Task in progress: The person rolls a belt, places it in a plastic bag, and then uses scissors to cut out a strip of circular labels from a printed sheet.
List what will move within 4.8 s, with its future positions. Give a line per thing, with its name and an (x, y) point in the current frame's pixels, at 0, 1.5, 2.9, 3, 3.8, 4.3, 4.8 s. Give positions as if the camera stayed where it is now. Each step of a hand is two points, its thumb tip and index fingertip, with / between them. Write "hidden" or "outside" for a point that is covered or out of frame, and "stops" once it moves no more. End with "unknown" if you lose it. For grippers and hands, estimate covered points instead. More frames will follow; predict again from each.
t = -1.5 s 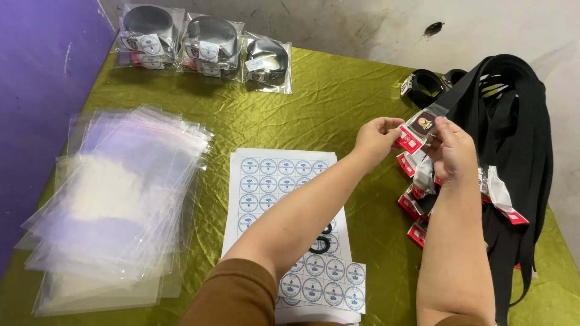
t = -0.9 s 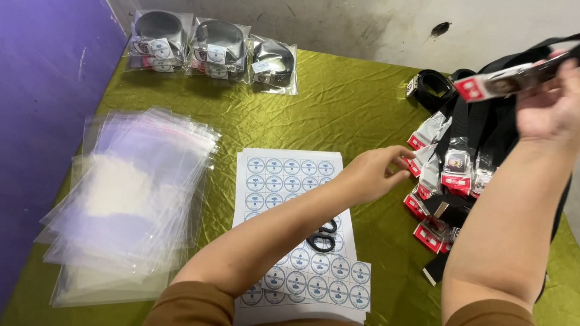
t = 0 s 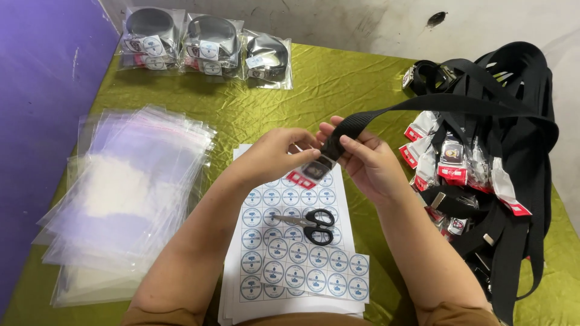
black webbing belt with tagged buckle: (408, 105) (373, 50) (240, 79) (250, 75) (309, 107) (315, 131) (315, 136)
left hand: (317, 154)/(317, 148) (306, 124)/(327, 118) (198, 57)/(211, 59) (234, 72)/(248, 67) (301, 149)/(311, 115) (277, 180)/(285, 148) (262, 170)/(286, 152)
right hand: (342, 139)/(333, 117) (379, 122)/(370, 120) (468, 130)/(475, 141) (446, 121)/(450, 139) (338, 157)/(333, 144) (341, 169)/(342, 170) (356, 171)/(358, 172)

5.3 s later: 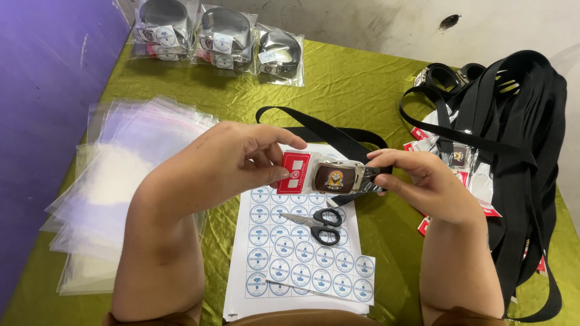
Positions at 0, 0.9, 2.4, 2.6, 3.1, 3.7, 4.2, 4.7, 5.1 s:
black webbing belt with tagged buckle: (333, 138) (336, 141) (337, 142) (336, 142) (336, 143) (345, 155) (328, 161) (331, 167) (334, 159)
left hand: (281, 174)/(302, 151) (281, 174)/(301, 149) (277, 176)/(297, 149) (277, 175)/(296, 148) (267, 164)/(290, 142) (330, 188)/(343, 175) (280, 159)/(281, 156) (316, 171)/(315, 172) (267, 138)/(268, 144)
right hand: (381, 179)/(370, 170) (379, 182)/(364, 176) (375, 182)/(359, 175) (374, 182)/(360, 174) (369, 199)/(353, 176) (349, 203)/(343, 189) (353, 185)/(360, 187) (340, 184)/(342, 185) (384, 167)/(383, 167)

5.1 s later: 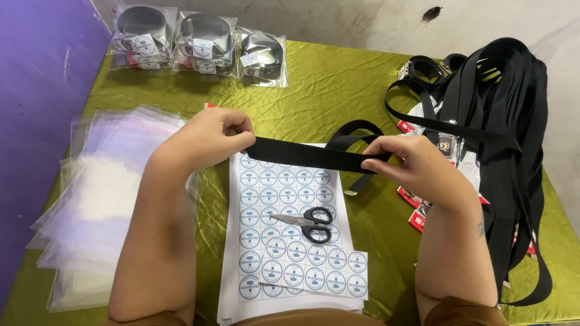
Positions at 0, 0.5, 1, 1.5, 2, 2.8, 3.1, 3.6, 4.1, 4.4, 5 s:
black webbing belt with tagged buckle: (317, 158) (329, 175) (310, 143) (305, 182) (280, 151) (286, 180) (291, 177) (223, 183) (245, 200) (282, 190) (282, 186)
left hand: (250, 141)/(251, 146) (316, 173)/(319, 170) (238, 113)/(233, 126) (315, 144)/(304, 131) (258, 146)/(252, 144) (282, 181)/(277, 182) (281, 175)/(282, 172) (284, 171)/(289, 170) (293, 185)/(303, 184) (281, 201)/(281, 195) (284, 199)/(291, 191)
right hand: (367, 163)/(367, 162) (342, 178)/(345, 177) (397, 167)/(400, 165) (357, 174)/(358, 174) (370, 164)/(369, 159) (378, 165)/(365, 168) (371, 131)/(365, 124) (340, 112)/(337, 110) (321, 142)/(320, 133) (312, 177)/(308, 179) (320, 179)/(315, 179)

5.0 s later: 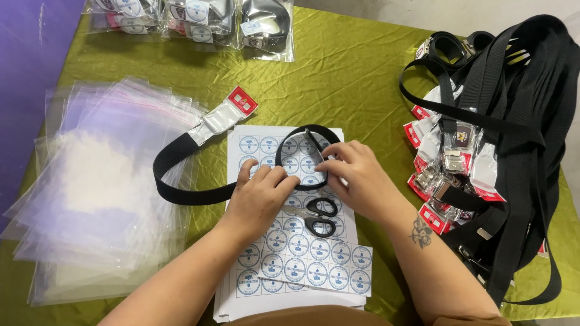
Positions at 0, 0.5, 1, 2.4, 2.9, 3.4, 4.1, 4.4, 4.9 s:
black webbing belt with tagged buckle: (285, 177) (293, 173) (301, 173) (310, 161) (314, 158) (310, 152) stops
left hand: (286, 189)/(294, 181) (275, 173)/(279, 162) (277, 180)/(287, 168) (262, 180)/(276, 172) (237, 171)/(256, 156) (232, 164)/(244, 152) (257, 167)/(263, 147) (264, 166)/(269, 160) (269, 172)/(277, 160)
right hand: (328, 170)/(323, 171) (325, 181)/(320, 179) (348, 166)/(342, 172) (349, 171)/(343, 169) (332, 164)/(325, 160) (317, 175)/(310, 164) (328, 162)/(338, 140) (342, 148)/(343, 129) (299, 187)/(297, 164)

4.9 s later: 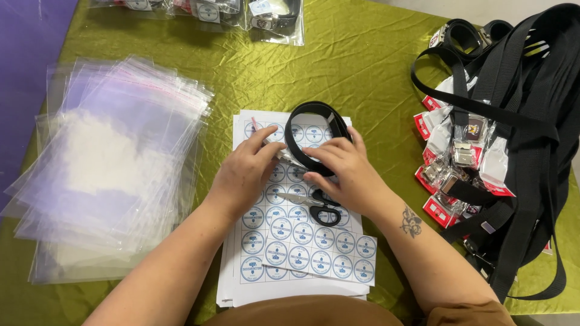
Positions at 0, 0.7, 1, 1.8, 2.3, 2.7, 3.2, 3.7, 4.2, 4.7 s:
black webbing belt with tagged buckle: (314, 139) (312, 147) (313, 145) (310, 143) (306, 140) (308, 141) (311, 133) (336, 106) (331, 111) (328, 112)
clear plastic bag: hidden hidden hidden hidden hidden (114, 148) (121, 144) (225, 114) (230, 98) (235, 97)
left hand: (275, 159)/(284, 147) (255, 153)/(260, 147) (268, 161)/(280, 131) (282, 168)/(287, 153) (272, 153)/(274, 123) (171, 133)/(148, 113) (169, 130)/(176, 128) (251, 156)/(262, 151) (289, 128)/(287, 109) (311, 132)/(300, 106)
right hand: (306, 175)/(305, 151) (342, 168)/(332, 165) (306, 178)/(305, 161) (318, 183)/(315, 142) (320, 170)/(324, 163) (317, 178)/(324, 162) (326, 160)/(327, 155) (343, 136)/(349, 136) (339, 139)/(346, 138) (335, 142)/(338, 140)

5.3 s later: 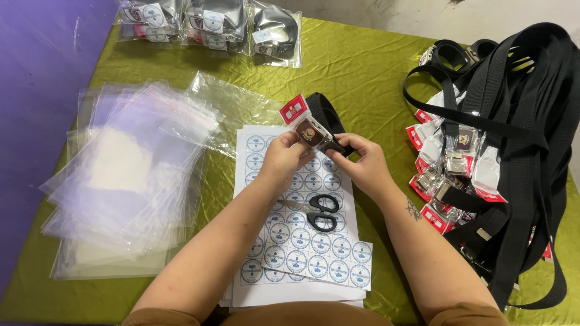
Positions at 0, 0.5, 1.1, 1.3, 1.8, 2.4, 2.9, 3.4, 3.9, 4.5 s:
black webbing belt with tagged buckle: (318, 125) (318, 118) (316, 126) (318, 135) (333, 146) (332, 146) (332, 151) (328, 148) (328, 145) (331, 141)
left hand: (309, 144)/(312, 133) (305, 130)/(302, 118) (278, 109)/(309, 116) (311, 131)/(311, 139) (306, 152)/(326, 121) (311, 176)/(319, 128) (311, 160)/(317, 142) (288, 154)/(279, 140) (283, 133)/(284, 131) (270, 143)/(276, 142)
right hand: (330, 154)/(334, 152) (331, 151)/(340, 147) (330, 155)/(335, 150) (338, 159)/(338, 154) (351, 175)/(349, 164) (351, 150)/(354, 128) (335, 162)/(344, 137) (336, 168)/(340, 139) (342, 162)/(342, 137) (344, 158)/(345, 135)

